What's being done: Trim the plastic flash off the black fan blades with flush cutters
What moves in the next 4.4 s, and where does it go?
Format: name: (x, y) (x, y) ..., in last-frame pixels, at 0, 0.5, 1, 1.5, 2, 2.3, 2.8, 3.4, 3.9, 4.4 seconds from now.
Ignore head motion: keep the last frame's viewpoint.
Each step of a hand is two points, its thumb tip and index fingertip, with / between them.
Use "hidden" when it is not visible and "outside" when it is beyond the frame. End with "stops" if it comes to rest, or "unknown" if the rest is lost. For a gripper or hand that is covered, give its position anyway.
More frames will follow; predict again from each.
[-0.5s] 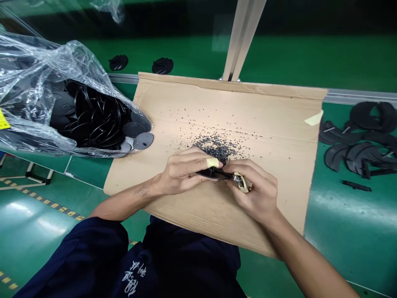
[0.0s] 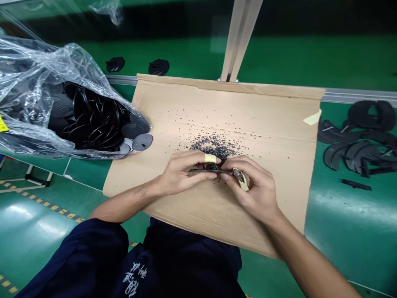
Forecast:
flush cutters with yellow handles: (241, 179) (240, 185) (244, 182) (235, 173) (233, 176) (238, 174) (245, 173) (252, 164) (232, 170) (228, 171)
round black plastic fan blade piece: (210, 170) (207, 183) (210, 170) (208, 170) (209, 176) (204, 173) (203, 158) (208, 166) (211, 170) (209, 174)
left hand: (217, 175)/(223, 162) (211, 177)/(218, 177) (212, 181)/(224, 164) (215, 175)/(223, 163) (214, 181)/(225, 169) (218, 182)/(227, 169) (209, 160)/(211, 142) (205, 161)/(215, 156) (207, 166)/(214, 161) (208, 170)/(215, 162)
right hand: (221, 173)/(221, 171) (219, 181)/(219, 179) (226, 174)/(223, 173) (233, 169)/(225, 163) (235, 169)/(227, 167) (237, 169)/(228, 168) (224, 172)/(231, 158) (232, 171)/(246, 144) (232, 172)/(227, 155) (234, 171)/(228, 157)

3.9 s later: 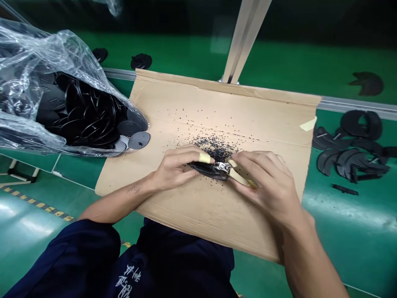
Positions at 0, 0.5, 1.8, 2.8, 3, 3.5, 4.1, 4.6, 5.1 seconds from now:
flush cutters with yellow handles: (232, 171) (228, 172) (235, 168) (229, 171) (276, 171) (271, 155) (266, 158) (270, 160) (257, 165)
round black plastic fan blade piece: (208, 170) (206, 173) (194, 66) (178, 62) stops
black plastic disc: (139, 140) (139, 140) (139, 140) hidden hidden (141, 132) (144, 136) (164, 118) (213, 157)
curved black fan blade: (367, 84) (367, 84) (367, 84) (302, 88) (263, 109) (240, 155) (235, 159) (235, 161) (226, 169)
left hand: (206, 166)/(214, 161) (207, 171)/(216, 163) (211, 55)/(205, 58) (326, 72)/(316, 77) (284, 97)/(267, 102) (147, 138)/(147, 132) (146, 140)/(142, 141) (151, 95)/(180, 109) (215, 145)/(212, 135)
right hand: (231, 173)/(228, 156) (233, 172)/(228, 158) (234, 169)/(233, 156) (227, 174)/(233, 165) (254, 162)/(269, 154) (240, 155)/(249, 145) (238, 155)/(246, 150) (243, 157)/(248, 152) (231, 163)/(237, 156)

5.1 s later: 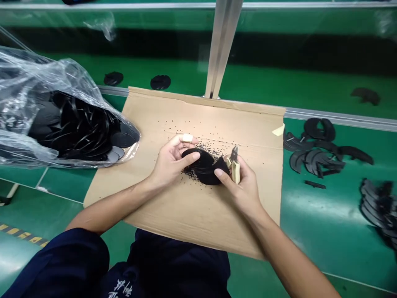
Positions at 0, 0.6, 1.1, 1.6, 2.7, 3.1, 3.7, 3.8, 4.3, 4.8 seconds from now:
flush cutters with yellow handles: (235, 166) (229, 168) (231, 171) (225, 179) (227, 181) (219, 173) (220, 173) (220, 173) (225, 169) (229, 174)
black plastic disc: (197, 160) (200, 171) (202, 171) (197, 171) (195, 172) (191, 167) (195, 170) (195, 169) (194, 171) (192, 166)
curved black fan blade: (213, 172) (208, 173) (210, 174) (204, 172) (200, 173) (197, 167) (199, 171) (199, 170) (199, 173) (197, 168)
left hand: (199, 150)/(197, 142) (205, 164)/(190, 166) (206, 164)/(202, 165) (208, 175)/(211, 163) (207, 180)/(209, 165) (202, 171)/(204, 159) (201, 174)/(207, 166) (202, 175)/(207, 166) (203, 178)/(206, 167) (200, 167)/(198, 163)
right hand: (214, 165)/(220, 159) (208, 169)/(217, 165) (210, 169)/(218, 167) (216, 171)/(217, 172) (207, 175)/(215, 176) (217, 169)/(212, 162) (218, 170)/(212, 162) (219, 169)/(213, 163) (225, 164)/(219, 165) (215, 168)/(215, 163)

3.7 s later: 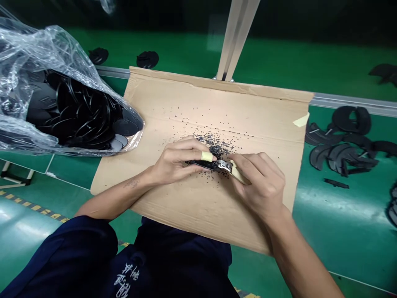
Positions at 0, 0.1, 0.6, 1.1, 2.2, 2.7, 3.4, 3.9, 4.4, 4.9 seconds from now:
flush cutters with yellow handles: (231, 168) (230, 168) (236, 163) (241, 169) (233, 171) (229, 173) (241, 157) (244, 153) (241, 159) (243, 159)
black plastic disc: (203, 164) (203, 163) (201, 164) (200, 158) (209, 171) (210, 171) (179, 54) (172, 64) stops
curved black fan blade: (209, 166) (209, 165) (207, 167) (206, 161) (213, 173) (213, 173) (182, 55) (172, 64) stops
curved black fan blade: (385, 74) (385, 74) (385, 74) (385, 74) (385, 74) (385, 74) (385, 74) (385, 74) (385, 74) (367, 77)
left hand: (210, 169)/(217, 160) (211, 170)/(217, 161) (212, 173)/(217, 161) (209, 161)/(207, 156) (208, 166)/(216, 165) (208, 168)/(217, 164) (196, 48)/(196, 57) (249, 104)/(237, 104) unknown
right hand: (229, 164)/(223, 156) (230, 164)/(224, 157) (238, 158)/(230, 159) (225, 163)/(226, 157) (238, 160)/(229, 155) (240, 164)/(228, 161) (245, 157)/(240, 150) (255, 157)/(249, 151) (252, 162)/(248, 156) (252, 163)/(249, 158)

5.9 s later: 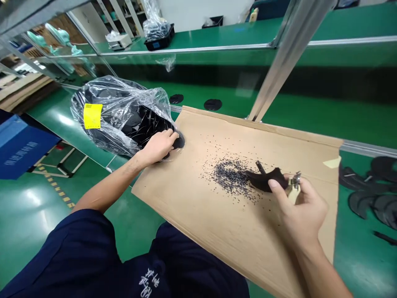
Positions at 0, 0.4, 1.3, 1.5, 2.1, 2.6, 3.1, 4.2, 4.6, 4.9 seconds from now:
flush cutters with yellow handles: (294, 189) (277, 190) (270, 194) (267, 197) (264, 205) (264, 206) (266, 200) (261, 198) (266, 202) (260, 208)
curved black fan blade: (268, 180) (250, 193) (246, 193) (244, 193) (240, 196) (240, 198) (238, 190) (233, 190) (233, 197) (230, 205)
black plastic disc: (176, 141) (232, 179) (238, 186) (236, 187) (235, 190) (236, 193) (233, 186) (231, 187) (232, 195) (229, 203)
left hand: (170, 144)/(174, 141) (233, 175)/(232, 165) (242, 182)/(244, 173) (243, 185)/(235, 187) (244, 195)/(254, 184) (244, 198)/(248, 190) (243, 195)/(247, 183) (240, 194)/(245, 186) (236, 188)/(242, 193) (241, 201)/(239, 201)
right hand: (268, 176)/(276, 176) (254, 185)/(261, 188) (247, 187)/(252, 189) (246, 189)/(251, 188) (245, 196)/(248, 194) (243, 198)/(247, 197) (245, 192)/(248, 193) (253, 191)/(248, 190) (244, 196)/(248, 198) (243, 201)/(244, 201)

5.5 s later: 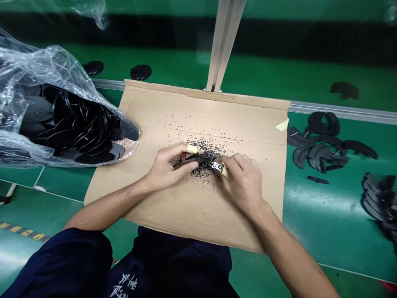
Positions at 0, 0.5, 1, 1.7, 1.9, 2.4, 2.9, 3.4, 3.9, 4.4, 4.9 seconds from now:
flush cutters with yellow handles: (221, 169) (218, 168) (220, 170) (242, 172) (235, 167) (221, 170) (218, 170) (218, 173) (217, 175) (220, 168) (227, 168)
curved black fan blade: (194, 161) (196, 160) (201, 157) (199, 164) (200, 166) (201, 171) (201, 174) (201, 178) (200, 178) (201, 168) (184, 83)
black plastic disc: (189, 161) (191, 159) (196, 157) (194, 164) (195, 164) (198, 169) (198, 173) (198, 177) (198, 176) (198, 168) (181, 82)
left hand: (201, 165)/(204, 156) (199, 159)/(199, 149) (195, 152)/(187, 146) (197, 164)/(204, 158) (196, 161)/(202, 155) (197, 166)/(204, 160) (197, 170)/(204, 164) (198, 174)/(205, 168) (198, 175)/(204, 169) (199, 171)/(203, 165) (184, 89)/(186, 88)
right hand: (224, 165)/(217, 162) (223, 162)/(217, 158) (224, 162)/(216, 156) (218, 174)/(223, 157) (220, 170)/(227, 149) (222, 167)/(219, 154) (220, 168)/(217, 159) (221, 170)/(214, 160) (221, 171)/(216, 164) (220, 165)/(218, 155) (226, 164)/(225, 156)

